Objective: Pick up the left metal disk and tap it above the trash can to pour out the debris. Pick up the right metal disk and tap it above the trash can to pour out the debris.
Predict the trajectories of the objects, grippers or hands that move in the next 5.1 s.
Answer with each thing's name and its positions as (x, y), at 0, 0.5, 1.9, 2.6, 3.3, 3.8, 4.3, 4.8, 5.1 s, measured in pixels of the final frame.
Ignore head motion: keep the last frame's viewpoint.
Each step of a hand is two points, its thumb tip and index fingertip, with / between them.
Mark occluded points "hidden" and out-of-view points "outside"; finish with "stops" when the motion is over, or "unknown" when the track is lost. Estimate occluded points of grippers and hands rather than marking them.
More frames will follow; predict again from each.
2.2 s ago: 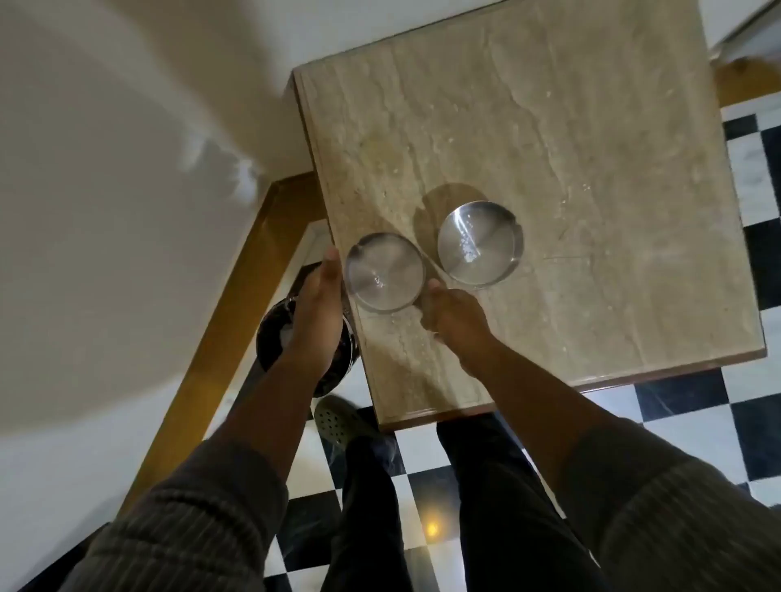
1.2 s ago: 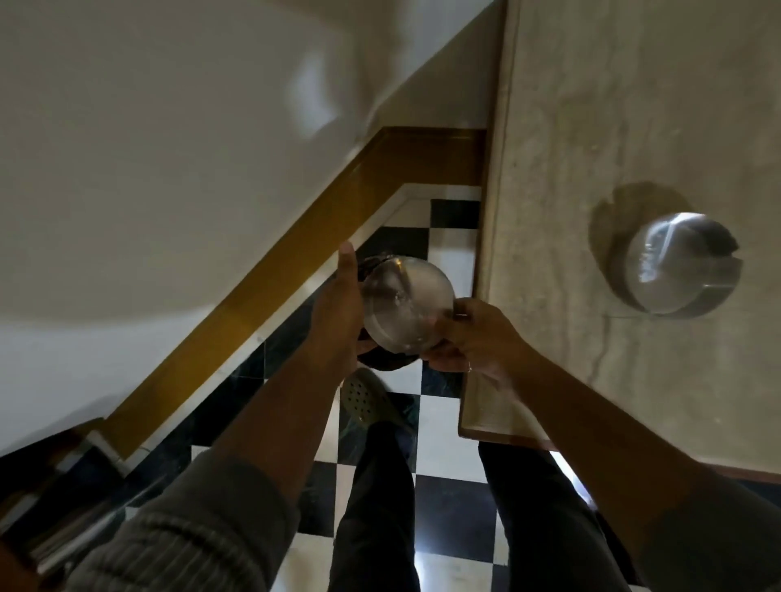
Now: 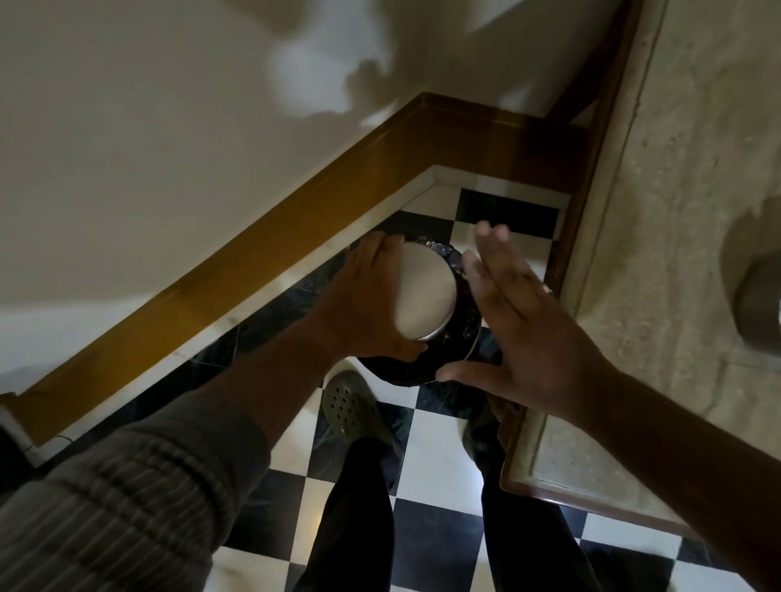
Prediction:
round steel ashtray: (416, 290) (415, 294) (419, 312) (624, 271) (683, 275) stops
left hand: (425, 353)/(397, 242) (432, 349)/(398, 241) (421, 306)/(392, 267) (605, 213)/(599, 211) (675, 226)/(700, 233) (638, 294)/(655, 299) (779, 355)/(744, 356) outside outside
right hand: (436, 361)/(470, 248) (438, 413)/(432, 285) (458, 328)/(458, 281) (677, 280)/(647, 267) (700, 301)/(699, 288) (702, 356)/(697, 337) outside outside outside

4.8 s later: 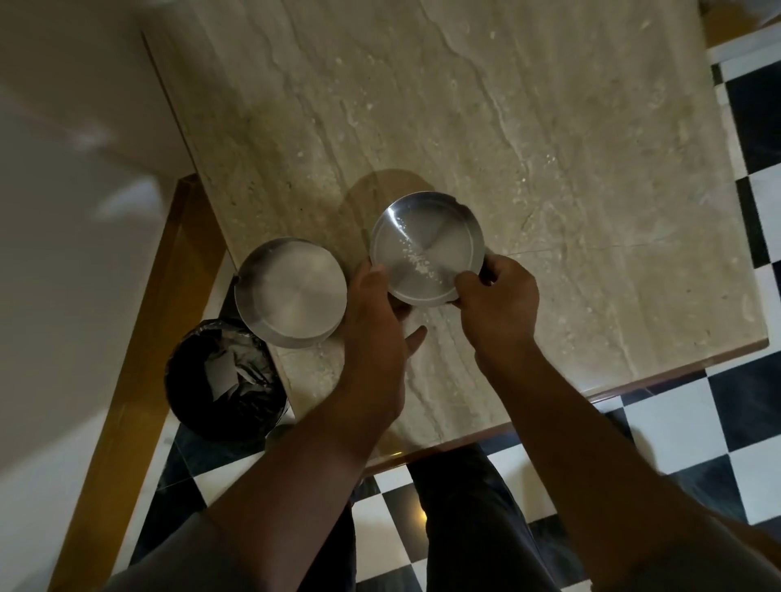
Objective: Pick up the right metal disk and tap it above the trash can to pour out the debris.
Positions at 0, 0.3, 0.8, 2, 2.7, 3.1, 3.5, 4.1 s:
round steel ashtray: (427, 248) (403, 249) (205, 335) (188, 404) (197, 382) (202, 378) (190, 370) (205, 381)
left hand: (383, 269)/(392, 256) (324, 271)/(348, 254) (75, 379)/(125, 355) (139, 485)/(163, 383) (196, 445)/(136, 356) (202, 444)/(150, 360) (192, 436)/(129, 355) (209, 438)/(148, 365)
right hand: (461, 280)/(457, 252) (433, 278)/(438, 257) (224, 366)/(237, 328) (204, 420)/(172, 407) (107, 517)/(56, 420) (140, 519)/(91, 409) (172, 489)/(115, 389) (221, 422)/(175, 396)

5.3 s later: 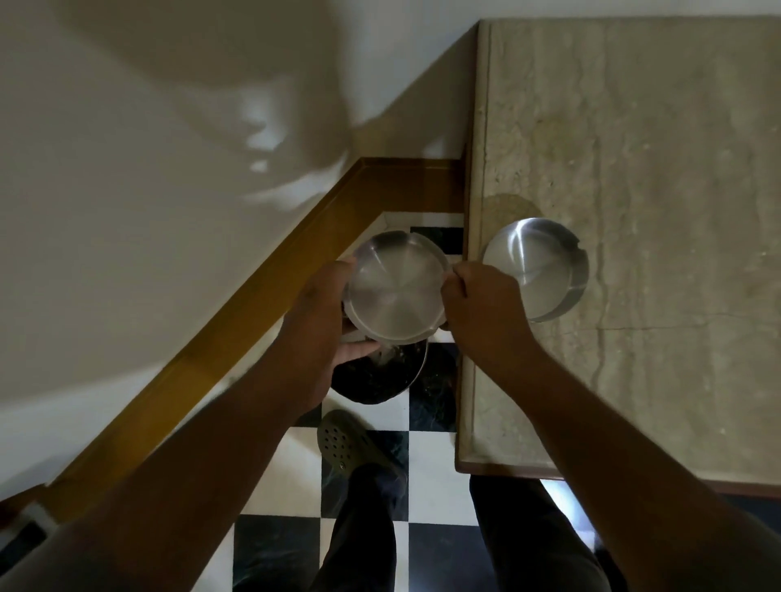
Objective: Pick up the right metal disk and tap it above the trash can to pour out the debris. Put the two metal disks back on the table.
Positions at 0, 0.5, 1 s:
round steel ashtray: (397, 287) (675, 251) (645, 284)
left hand: (354, 258)/(361, 261) (720, 275)/(679, 240) (718, 337)/(643, 278)
right hand: (458, 264)/(449, 290) (741, 249)/(710, 280) (713, 269)/(690, 293)

